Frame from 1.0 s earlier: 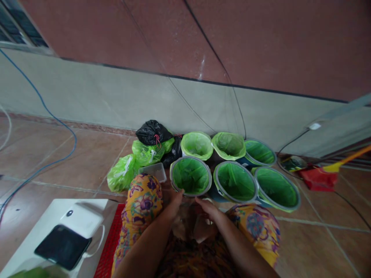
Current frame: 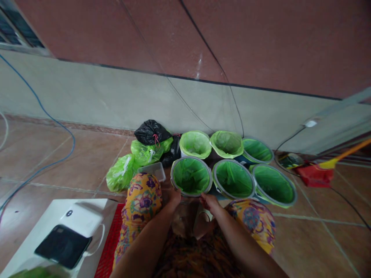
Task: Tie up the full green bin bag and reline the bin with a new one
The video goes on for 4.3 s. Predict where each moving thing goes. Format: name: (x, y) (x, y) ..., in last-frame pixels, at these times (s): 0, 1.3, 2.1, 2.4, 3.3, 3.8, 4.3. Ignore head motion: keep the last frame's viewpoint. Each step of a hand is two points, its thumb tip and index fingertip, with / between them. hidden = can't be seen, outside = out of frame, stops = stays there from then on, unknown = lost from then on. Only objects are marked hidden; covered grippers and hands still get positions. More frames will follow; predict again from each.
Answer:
right hand: (201, 193)/(202, 197) (204, 190)/(205, 193) stops

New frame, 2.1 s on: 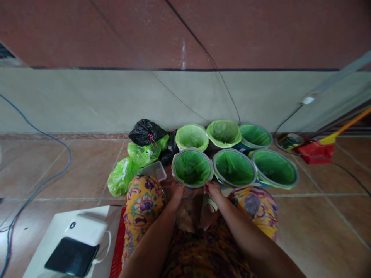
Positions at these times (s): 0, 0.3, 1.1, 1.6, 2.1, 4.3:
grey-rimmed bin with green liner: (192, 168) (193, 168) (193, 169) (193, 170) (193, 171) (181, 198)
right hand: (205, 181)/(207, 183) (204, 181)/(205, 183) (204, 180)/(207, 184) (205, 182)/(207, 186) (204, 183)/(206, 186) (108, 258)/(105, 250)

